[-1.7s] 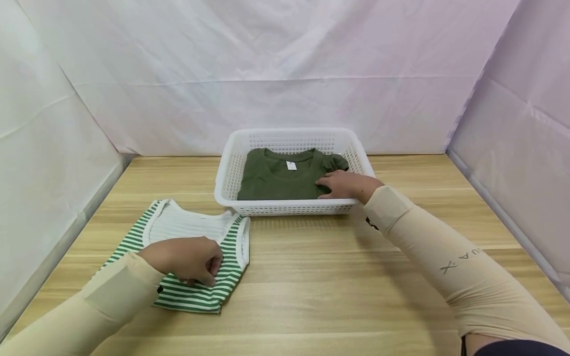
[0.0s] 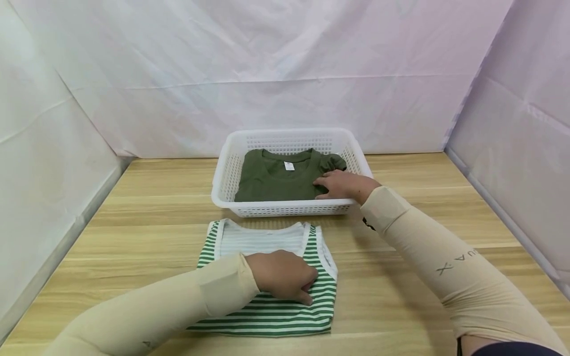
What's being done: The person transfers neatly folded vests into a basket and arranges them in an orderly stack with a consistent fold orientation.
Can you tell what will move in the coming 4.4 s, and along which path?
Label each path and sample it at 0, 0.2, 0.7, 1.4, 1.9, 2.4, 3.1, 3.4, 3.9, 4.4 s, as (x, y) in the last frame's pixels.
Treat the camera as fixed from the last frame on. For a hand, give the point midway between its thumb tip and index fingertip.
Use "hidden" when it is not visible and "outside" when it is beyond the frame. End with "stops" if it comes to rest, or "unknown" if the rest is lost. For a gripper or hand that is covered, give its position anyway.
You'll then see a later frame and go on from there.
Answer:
green and white striped vest: (264, 280) (272, 277) (287, 277) stops
left hand: (306, 301) (313, 300) (326, 303) (331, 302) (299, 273) (234, 248) (233, 263) stops

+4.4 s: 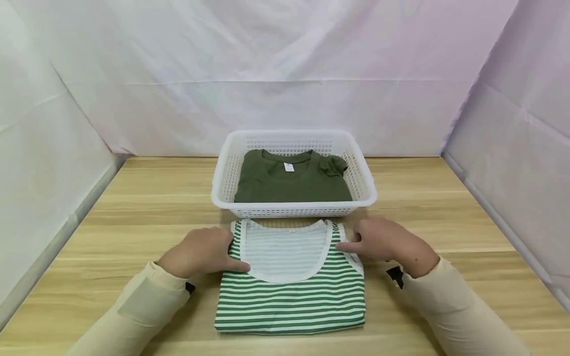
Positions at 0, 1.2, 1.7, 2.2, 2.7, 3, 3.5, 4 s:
green and white striped vest: (289, 278) (290, 279) (292, 276) (291, 277) (291, 278) (290, 277) (289, 291) (290, 277)
left hand: (235, 265) (241, 266) (253, 255) (259, 238) (258, 252) (257, 253) (253, 276) (247, 260)
right hand: (353, 250) (330, 250) (321, 243) (323, 240) (326, 251) (332, 258) (324, 271) (336, 269)

